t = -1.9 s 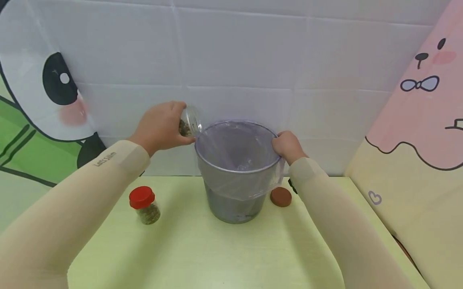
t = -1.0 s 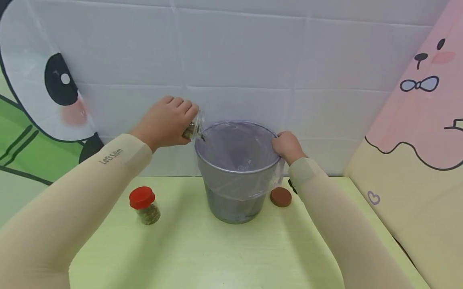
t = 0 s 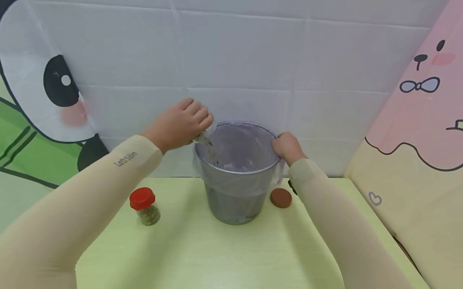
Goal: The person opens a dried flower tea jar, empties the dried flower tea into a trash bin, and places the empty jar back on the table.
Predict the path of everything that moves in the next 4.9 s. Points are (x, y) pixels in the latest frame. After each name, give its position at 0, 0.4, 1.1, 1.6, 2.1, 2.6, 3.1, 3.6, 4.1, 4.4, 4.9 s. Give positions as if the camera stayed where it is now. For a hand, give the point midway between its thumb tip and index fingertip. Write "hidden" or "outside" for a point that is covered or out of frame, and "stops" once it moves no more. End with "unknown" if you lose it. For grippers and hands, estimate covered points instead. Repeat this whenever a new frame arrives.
wide clear glass jar: (200, 132) (202, 133) (204, 131) (205, 130) (205, 124) (204, 118) (203, 129) (196, 129) (189, 131) (184, 130) (175, 139)

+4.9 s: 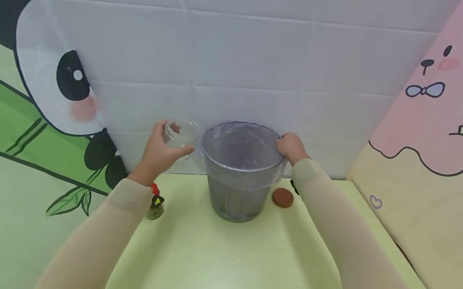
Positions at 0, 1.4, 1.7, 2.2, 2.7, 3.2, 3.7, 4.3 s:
wide clear glass jar: (180, 136) (183, 179) (186, 186) (190, 190) (193, 192) (190, 192) stops
left hand: (179, 135) (178, 173) (181, 179) (186, 183) (188, 187) (185, 187) (183, 187) (180, 180)

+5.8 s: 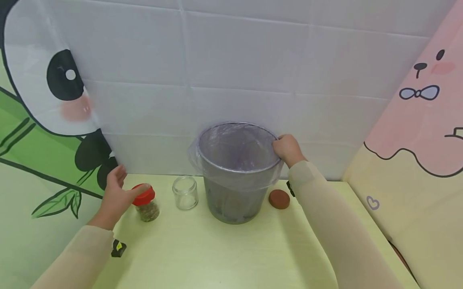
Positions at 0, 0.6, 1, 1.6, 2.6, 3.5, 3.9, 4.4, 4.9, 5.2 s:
small clear jar of dried flower tea: (148, 210) (148, 210) (148, 210) (147, 210) (147, 210) (149, 208) (155, 209) (172, 213) (182, 213) (187, 214)
red screw lid: (143, 194) (143, 194) (143, 194) (140, 195) (140, 195) (145, 193) (151, 194) (170, 197) (182, 196) (188, 198)
left hand: (129, 173) (123, 186) (128, 193) (132, 196) (141, 196) (147, 197) (155, 198) (172, 202) (183, 200) (191, 202)

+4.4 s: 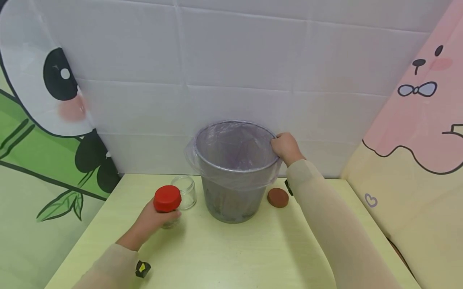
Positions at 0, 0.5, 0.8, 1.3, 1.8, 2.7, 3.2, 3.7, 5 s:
small clear jar of dried flower tea: (169, 214) (179, 214) (185, 215) (186, 212) (198, 214) (208, 223) (213, 225) (211, 225) (207, 221)
red screw lid: (167, 198) (179, 197) (186, 199) (192, 197) (205, 201) (215, 211) (221, 215) (220, 216) (217, 213)
left hand: (170, 203) (181, 201) (189, 203) (194, 202) (204, 205) (214, 215) (219, 220) (217, 220) (214, 217)
right hand: (269, 144) (269, 144) (269, 144) (268, 145) (269, 144) (268, 141) (270, 142) (269, 136) (276, 177)

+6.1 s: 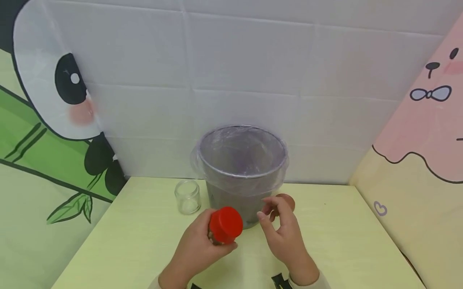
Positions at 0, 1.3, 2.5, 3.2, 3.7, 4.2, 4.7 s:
small clear jar of dried flower tea: (217, 233) (231, 246) (225, 245) (230, 246) (232, 245) (235, 242) (235, 241)
red screw lid: (226, 224) (242, 237) (239, 241) (244, 238) (249, 237) (261, 235) (267, 241)
left hand: (224, 230) (236, 241) (234, 245) stops
right hand: (254, 207) (227, 228) (223, 235) (229, 227) (234, 226) (245, 226) (250, 235)

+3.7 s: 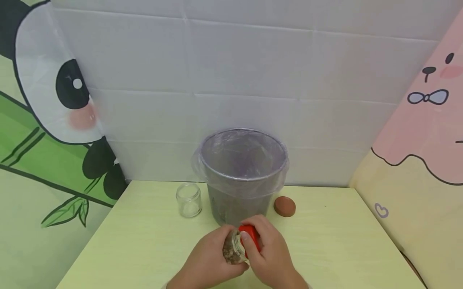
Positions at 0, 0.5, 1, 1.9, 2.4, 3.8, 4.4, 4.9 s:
red screw lid: (250, 239) (262, 237) (268, 243) (290, 227) (303, 202) hidden hidden hidden
right hand: (236, 228) (247, 229) (251, 238) (278, 223) (293, 200) (292, 202) (292, 204) (293, 199)

